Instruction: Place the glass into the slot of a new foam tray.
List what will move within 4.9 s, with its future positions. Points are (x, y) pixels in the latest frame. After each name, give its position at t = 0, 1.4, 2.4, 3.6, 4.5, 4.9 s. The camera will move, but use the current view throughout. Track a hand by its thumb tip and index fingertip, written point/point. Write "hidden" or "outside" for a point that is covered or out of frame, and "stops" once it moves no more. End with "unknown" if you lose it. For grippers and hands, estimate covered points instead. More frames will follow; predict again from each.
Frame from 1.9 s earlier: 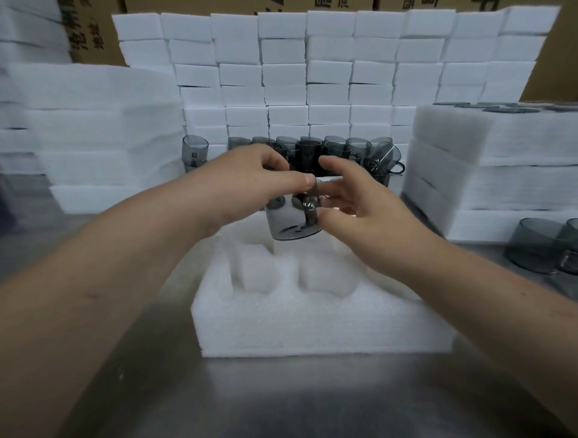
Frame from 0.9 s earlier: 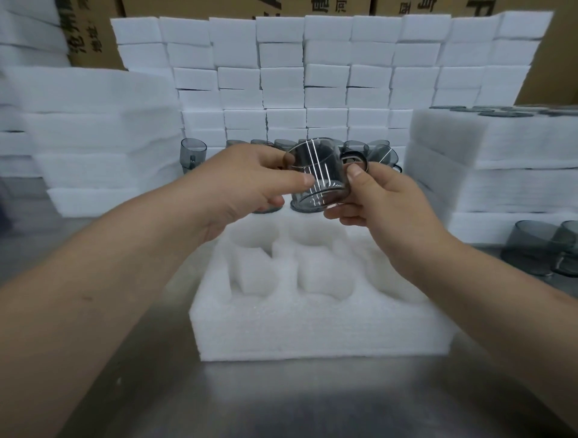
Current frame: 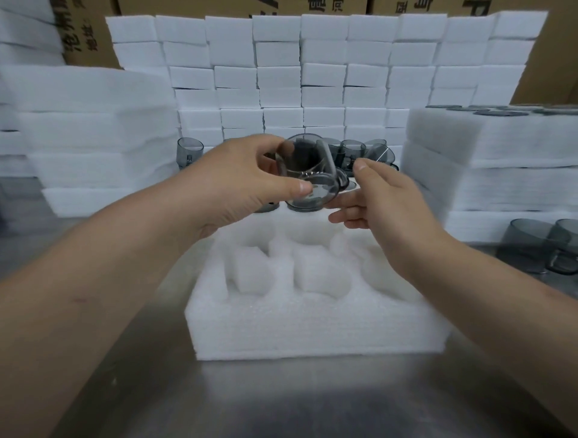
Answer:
smoky gray glass mug: (308, 172) (328, 183) (321, 187) (311, 181) (313, 177) (317, 183)
left hand: (311, 183)/(310, 156) (273, 169)/(297, 176) (273, 178)/(283, 172) (265, 177)/(281, 170) (274, 175)/(309, 185) (296, 181)/(298, 151)
right hand: (350, 160)/(334, 162) (312, 183)/(317, 179) (317, 186)/(312, 186) (336, 182)/(318, 182) (319, 169)/(311, 191) (312, 182)/(326, 152)

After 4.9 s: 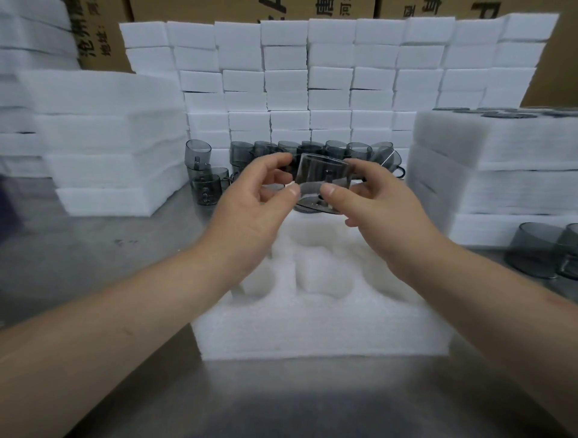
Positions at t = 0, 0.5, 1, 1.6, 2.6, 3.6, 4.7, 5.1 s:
smoky gray glass mug: (322, 183) (301, 183) (270, 177) (256, 221) (260, 237) (264, 243) (269, 240) (270, 239)
left hand: (300, 182)/(303, 152) (295, 180)/(300, 163) (299, 174)/(262, 139) (258, 216)/(273, 187) (280, 204)/(284, 195) (280, 221)/(281, 216) (278, 231)/(278, 205) (272, 231)/(279, 209)
right hand: (317, 183)/(331, 154) (329, 197)/(323, 144) (315, 209)/(297, 171) (303, 221)/(289, 215) (297, 228)/(283, 225) (296, 232)/(282, 228) stops

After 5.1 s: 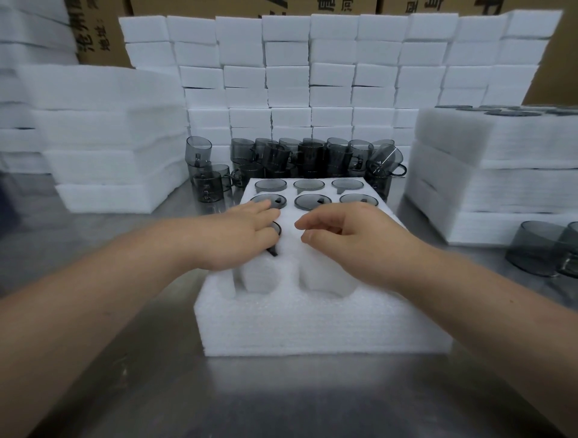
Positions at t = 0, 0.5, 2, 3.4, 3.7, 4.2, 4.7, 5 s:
smoky gray glass mug: (208, 188) (208, 188) (218, 174) (305, 189) (303, 190) (305, 185) (319, 182) (328, 183)
left hand: (275, 229)/(281, 206) (277, 225)/(283, 217) (223, 186)/(203, 176) (309, 215)/(291, 151) (294, 217)/(274, 142) (263, 212)/(273, 152) (280, 212)/(289, 145) (285, 216)/(307, 148)
right hand: (299, 231)/(285, 226) (299, 231)/(286, 227) (298, 231)/(285, 228) (304, 220)/(309, 173) (303, 222)/(308, 172) (301, 225)/(313, 166) (299, 210)/(302, 184) (314, 187)/(318, 181)

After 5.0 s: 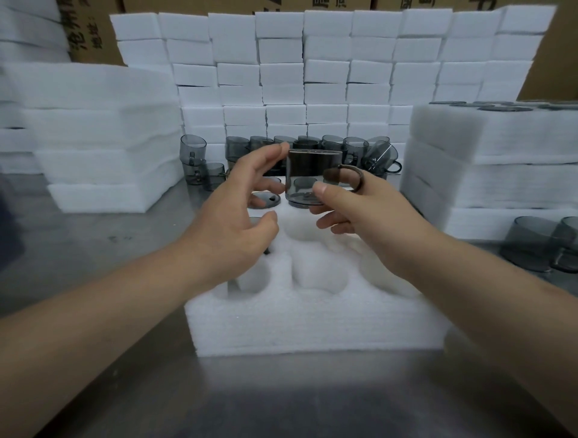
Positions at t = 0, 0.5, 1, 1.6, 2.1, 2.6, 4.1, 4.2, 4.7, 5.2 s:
smoky gray glass mug: (313, 178) (311, 172) (306, 175) (299, 178) (297, 179) (299, 174) (296, 190) (297, 192) (308, 179) (312, 181)
left hand: (277, 214)/(297, 145) (297, 211)/(283, 138) (288, 199)/(287, 145) (284, 188)/(287, 169) (281, 188)/(288, 171) (286, 198)/(292, 157) (292, 215)/(291, 138) (292, 215)/(289, 137) (301, 218)/(292, 141) (297, 220)/(301, 143)
right hand: (306, 184)/(310, 177) (318, 165)/(303, 192) (334, 153)/(304, 199) (334, 156)/(300, 204) (318, 169)/(303, 202) (307, 178)/(305, 181) (291, 207)/(282, 185) (289, 212)/(284, 190) (293, 206)/(307, 164) (296, 211)/(310, 163)

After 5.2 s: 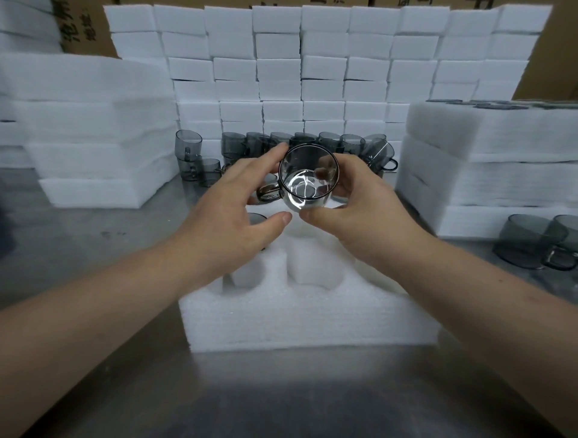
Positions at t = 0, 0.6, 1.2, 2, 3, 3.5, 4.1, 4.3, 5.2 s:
smoky gray glass mug: (308, 177) (324, 164) (303, 159) (268, 154) (263, 163) (284, 171) (295, 183) (297, 189) (298, 205)
left hand: (293, 216)/(297, 137) (296, 216)/(296, 147) (299, 225)/(284, 138) (285, 192)/(239, 117) (266, 178)/(248, 133) (257, 167)/(276, 153) (277, 187)/(280, 136) (285, 197)/(290, 141) (277, 211)/(293, 152)
right hand: (292, 207)/(307, 158) (307, 171)/(321, 172) (329, 179)/(310, 165) (311, 194)/(292, 146) (318, 189)/(300, 156) (298, 184)/(295, 156) (296, 189)/(312, 148) (295, 195)/(312, 165) (305, 189)/(310, 206)

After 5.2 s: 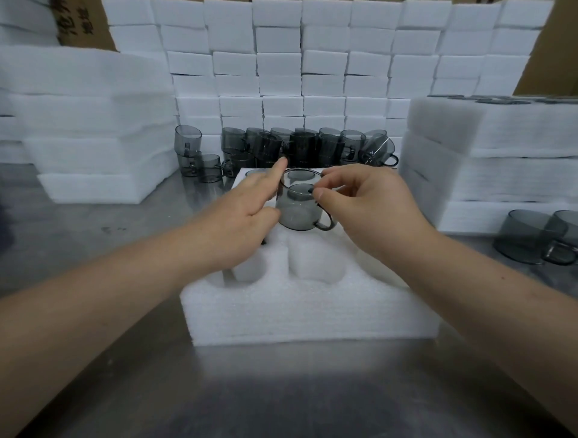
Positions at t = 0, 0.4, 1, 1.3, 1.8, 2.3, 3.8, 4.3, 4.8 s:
smoky gray glass mug: (300, 200) (303, 200) (304, 202) (304, 202) (304, 202) (304, 210) (303, 212) (303, 216) (304, 219)
left hand: (278, 206)/(295, 147) (275, 207)/(297, 147) (302, 228)/(294, 179) (268, 210)/(286, 177) (279, 204)/(304, 167) (280, 206)/(307, 181) (273, 201)/(302, 202) (276, 208)/(302, 207) (276, 214)/(304, 217)
right hand: (306, 184)/(312, 200) (305, 183)/(311, 197) (311, 188)/(317, 204) (311, 188)/(317, 203) (301, 189)/(313, 194) (310, 191)/(313, 205) (318, 202)/(313, 208) (313, 207)/(303, 195) (310, 208)/(302, 190)

